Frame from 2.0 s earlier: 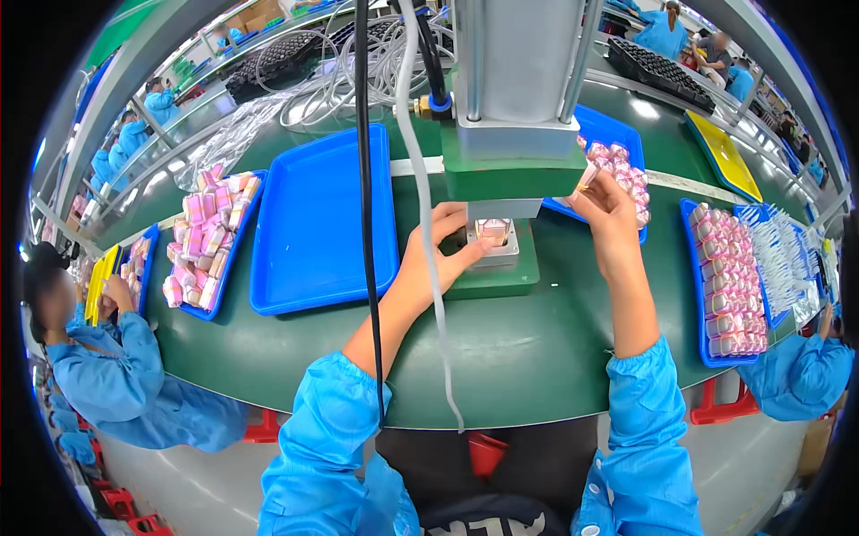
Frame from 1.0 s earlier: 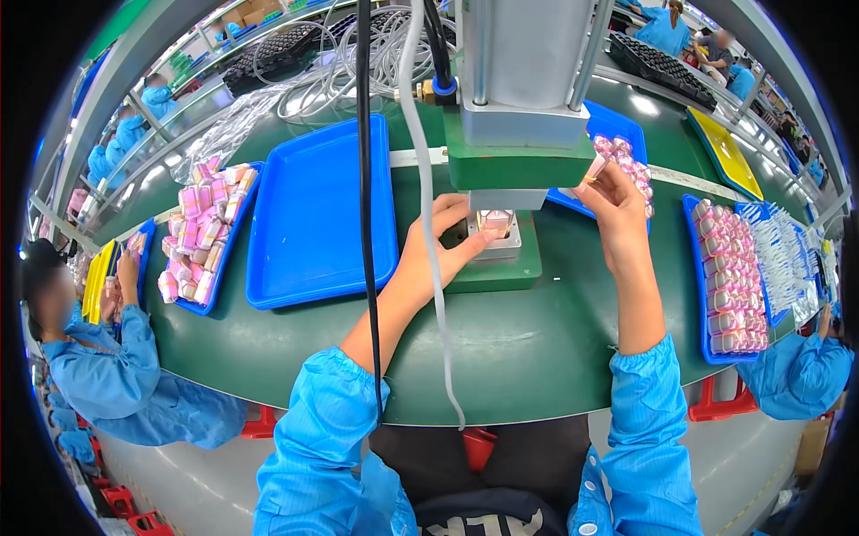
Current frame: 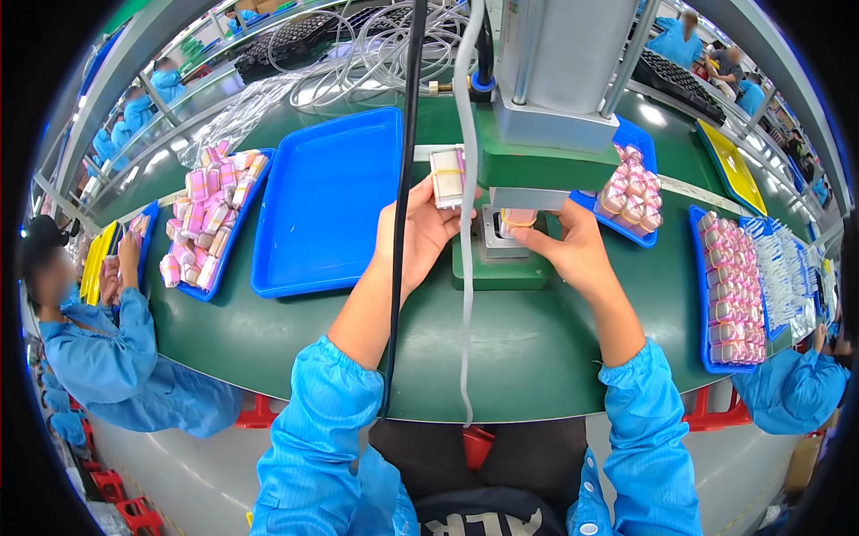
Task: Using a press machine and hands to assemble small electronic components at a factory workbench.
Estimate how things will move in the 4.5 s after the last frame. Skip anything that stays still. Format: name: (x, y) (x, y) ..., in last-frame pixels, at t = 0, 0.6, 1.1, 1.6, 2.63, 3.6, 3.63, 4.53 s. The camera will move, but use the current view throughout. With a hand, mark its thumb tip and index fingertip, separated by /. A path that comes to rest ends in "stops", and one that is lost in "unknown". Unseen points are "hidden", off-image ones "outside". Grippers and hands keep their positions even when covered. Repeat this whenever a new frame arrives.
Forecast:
banded bundle of pink and white components: (448, 177) (431, 191) (414, 191) (288, 198) stops
banded bundle of pink and white components: (518, 217) (513, 221) (513, 222) (515, 222) (503, 224) (513, 225) (516, 222) (511, 237)
banded bundle of pink and white components: hidden hidden hidden hidden hidden (631, 198) (632, 196) (612, 180)
left hand: (428, 173)/(459, 169) (409, 167)/(450, 174) (385, 160)/(437, 169) (360, 164)/(379, 162) (500, 238)/(500, 211) (524, 237)/(508, 216) (524, 237)/(508, 216) (507, 239)/(505, 219)
right hand: (515, 234)/(520, 198) (514, 237)/(518, 198) (510, 238)/(510, 208) (510, 240)/(507, 213) (573, 212)/(582, 174) (609, 194)/(624, 173) (610, 193)/(624, 172) (624, 173)/(612, 161)

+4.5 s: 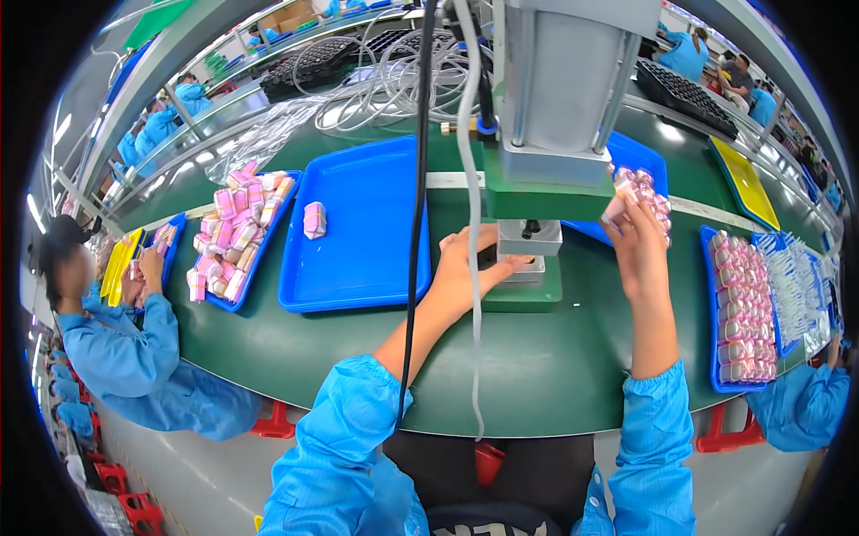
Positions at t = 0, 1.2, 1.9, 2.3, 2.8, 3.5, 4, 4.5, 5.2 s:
banded bundle of pink and white components: (521, 263) (523, 261) (520, 249) (461, 206) (445, 213) (347, 235) stops
banded bundle of pink and white components: (619, 205) (604, 210) (595, 215) (529, 246) (525, 247) (523, 249) (521, 262) (512, 259) (507, 259)
left hand: (518, 264)/(517, 245) (518, 264)/(516, 243) (515, 255)/(512, 232) (446, 203)/(472, 199) (418, 194)/(464, 199) (423, 205)/(415, 191) (520, 263)/(515, 235) (510, 261)/(513, 244) (507, 261)/(510, 250)
right hand: (630, 198)/(619, 186) (595, 213)/(592, 198) (581, 221)/(586, 202) (525, 258)/(533, 225) (521, 264)/(526, 231) (520, 267)/(524, 235) (520, 267)/(520, 237) (615, 217)/(629, 186) (602, 222)/(600, 193)

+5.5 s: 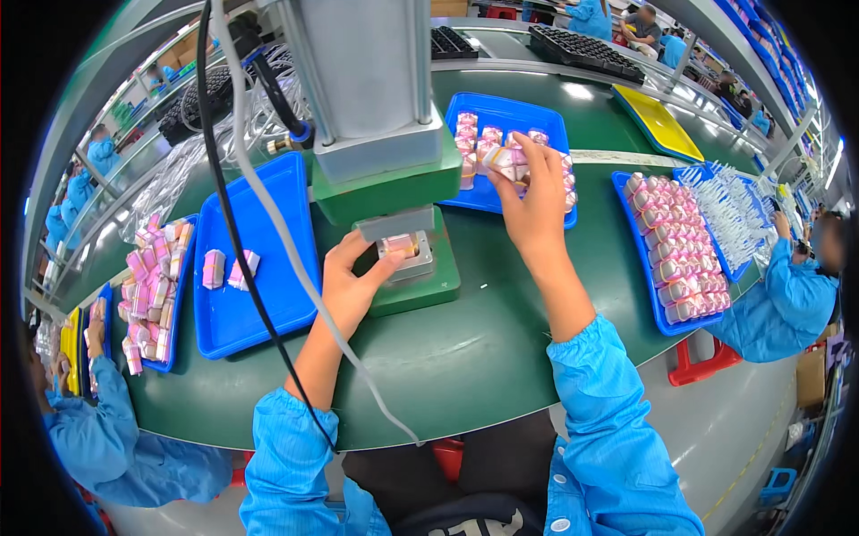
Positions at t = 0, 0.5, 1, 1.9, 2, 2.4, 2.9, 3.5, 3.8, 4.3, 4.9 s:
banded bundle of pink and white components: (397, 248) (391, 254) (397, 252) (394, 253) (395, 259) (398, 255) (398, 257) (401, 257) (400, 257) (374, 245) (317, 233)
banded bundle of pink and white components: (502, 159) (493, 166) (488, 167) (482, 169) (480, 169) (481, 160) (497, 169) (495, 168) (497, 167) (458, 211) (410, 240)
left hand: (397, 259)/(397, 245) (385, 257)/(384, 244) (384, 262)/(385, 247) (383, 257)/(383, 247) (384, 257)/(385, 249) (384, 257)/(384, 244) (399, 260)/(398, 238) (403, 260)/(400, 236) (404, 259)/(400, 238) (375, 233)/(382, 220) (305, 216)/(339, 208)
right hand: (494, 174)/(510, 138) (477, 172)/(505, 151) (474, 178)/(497, 154) (469, 178)/(495, 155) (467, 178)/(492, 156) (467, 175)/(489, 156) (489, 172)/(500, 159) (484, 175)/(501, 156) (481, 178)/(499, 157) (449, 209)/(449, 184) (408, 252)/(410, 224)

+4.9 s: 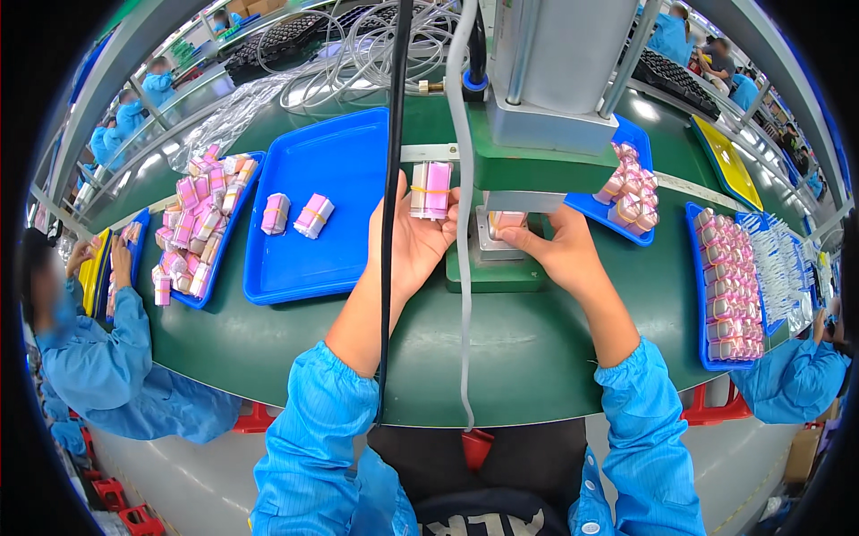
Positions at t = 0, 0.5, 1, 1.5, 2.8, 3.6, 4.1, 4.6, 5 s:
banded bundle of pink and white components: (431, 190) (371, 181) (293, 170) stops
banded bundle of pink and white components: (507, 221) (508, 225) (507, 235) (494, 226) (490, 233) (493, 226) (494, 223) (495, 225) (500, 236)
banded bundle of pink and white components: hidden hidden (627, 209) (627, 209) (616, 190) (611, 177) stops
left hand: (406, 171)/(443, 171) (335, 169)/(390, 163) (453, 209)/(441, 180) (493, 236)/(491, 215) (486, 235)/(482, 217) (491, 236)/(489, 223) stops
right hand: (504, 233)/(509, 205) (505, 241)/(506, 207) (505, 243)/(503, 210) (500, 243)/(501, 208) (608, 202)/(625, 181) (617, 167)/(619, 152) stops

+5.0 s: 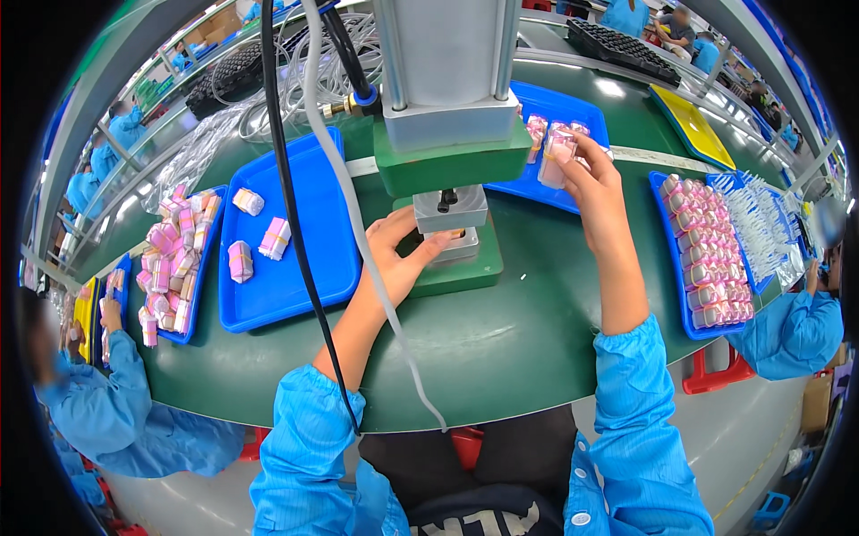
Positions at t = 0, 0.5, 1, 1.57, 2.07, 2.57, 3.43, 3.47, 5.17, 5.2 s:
banded bundle of pink and white components: (450, 236) (451, 236) (449, 228) (418, 212) (374, 193) (362, 202) (294, 208) stops
banded bundle of pink and white components: (557, 159) (558, 157) (557, 158) (515, 192) (457, 219) (455, 222) (456, 232) (456, 234) (442, 232) (444, 226)
left hand: (444, 241)/(445, 224) (447, 241)/(445, 219) (445, 238)/(445, 218) (416, 211)/(427, 200) (355, 193)/(387, 179) (344, 186)/(380, 190) (275, 197)/(313, 178) (280, 194)/(316, 177) (443, 238)/(438, 217) (443, 238)/(438, 217)
right hand: (560, 151)/(563, 135) (560, 153)/(565, 132) (560, 153)/(565, 132) (522, 171)/(510, 161) (452, 237)/(453, 194) (450, 239)/(452, 197) (453, 241)/(446, 211) (453, 242)/(446, 212) (592, 181)/(622, 153) (589, 185)/(620, 157)

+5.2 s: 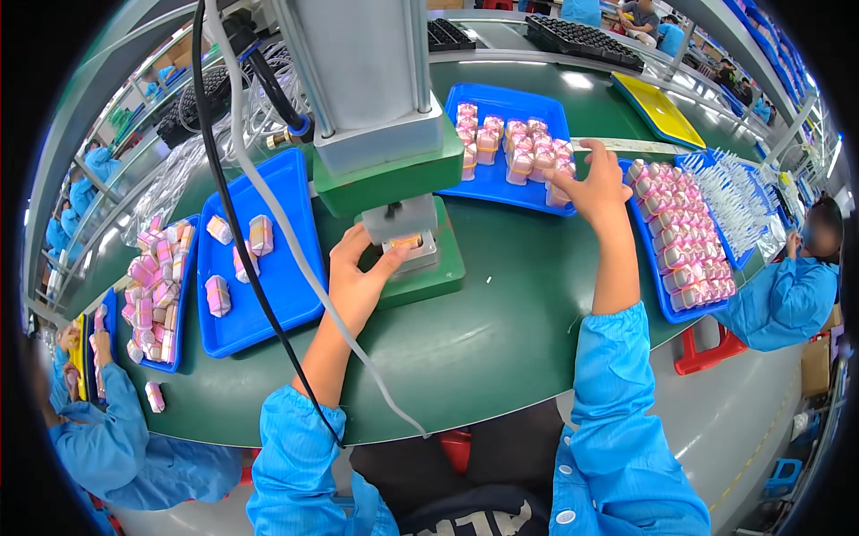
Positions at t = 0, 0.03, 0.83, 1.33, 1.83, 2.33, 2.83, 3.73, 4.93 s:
banded bundle of pink and white components: (403, 243) (404, 237) (404, 238) (405, 246) (406, 246) (408, 243) (407, 234) (392, 228) (276, 204)
banded bundle of pink and white components: (560, 188) (559, 188) (522, 177) (518, 176) (516, 178) (514, 172) (512, 168) (463, 198) (407, 233)
left hand: (404, 249)/(398, 228) (404, 249)/(398, 228) (406, 248)/(401, 227) (405, 251)/(400, 227) (405, 252)/(401, 230) (406, 250)/(399, 224) (407, 251)/(400, 225) (386, 229)/(390, 214) (261, 220)/(252, 218)
right hand: (552, 175)/(582, 144) (550, 180)/(580, 147) (510, 174)/(535, 152) (504, 190)/(518, 162) (504, 194)/(514, 163) (505, 188)/(517, 156) (501, 185)/(516, 153) (457, 195)/(463, 164) (421, 243)/(416, 209)

